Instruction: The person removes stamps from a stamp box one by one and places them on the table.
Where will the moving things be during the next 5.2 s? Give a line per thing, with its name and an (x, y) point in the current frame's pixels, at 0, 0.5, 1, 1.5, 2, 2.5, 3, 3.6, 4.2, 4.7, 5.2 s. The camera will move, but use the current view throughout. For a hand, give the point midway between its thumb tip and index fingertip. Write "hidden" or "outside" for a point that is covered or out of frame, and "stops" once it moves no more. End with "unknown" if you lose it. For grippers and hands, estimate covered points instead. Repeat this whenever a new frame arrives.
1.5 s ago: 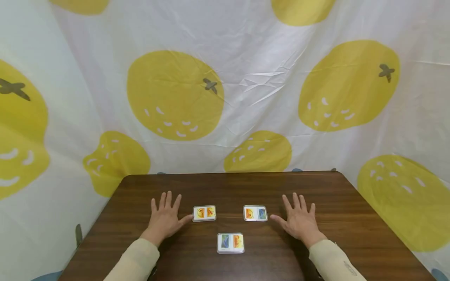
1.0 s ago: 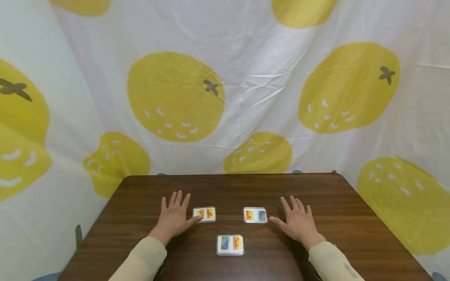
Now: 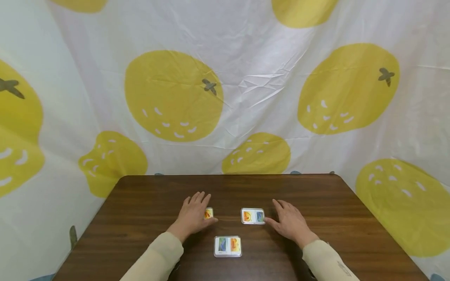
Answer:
left hand: (216, 203) (225, 205) (234, 205) (239, 207) (244, 209) (245, 210) stops
right hand: (269, 205) (265, 206) (262, 206) (258, 208) (255, 209) stops

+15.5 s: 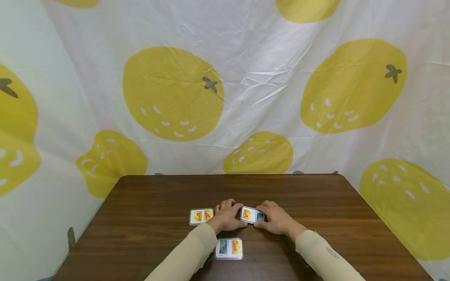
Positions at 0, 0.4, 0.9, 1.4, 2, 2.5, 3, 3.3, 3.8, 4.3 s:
clear plastic lid: (253, 215) (254, 216) (254, 216) (254, 217) (254, 215) (261, 212) (275, 211) (285, 211) (291, 214) (290, 217)
right hand: (255, 212) (256, 212) (256, 212) (256, 212) (256, 211) (264, 208) (277, 208) (286, 208) (292, 209) (292, 212)

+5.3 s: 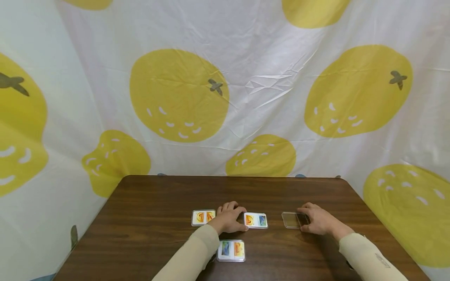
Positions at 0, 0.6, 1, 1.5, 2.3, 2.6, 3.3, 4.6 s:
right hand: (297, 215) (285, 208) (275, 206) (268, 204) (265, 209) stops

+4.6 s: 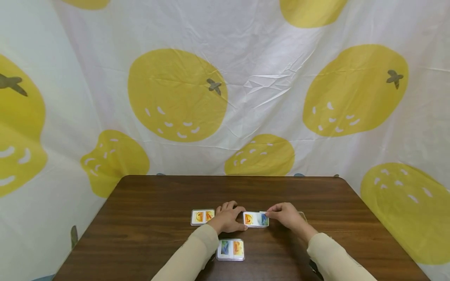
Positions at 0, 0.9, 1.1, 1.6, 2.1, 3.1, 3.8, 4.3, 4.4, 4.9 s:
blue-green stamp: (264, 219) (267, 234) stops
right hand: (266, 210) (270, 223) (270, 224) (270, 226) (270, 225) (266, 218) (264, 208) (261, 205) (260, 205) (257, 206)

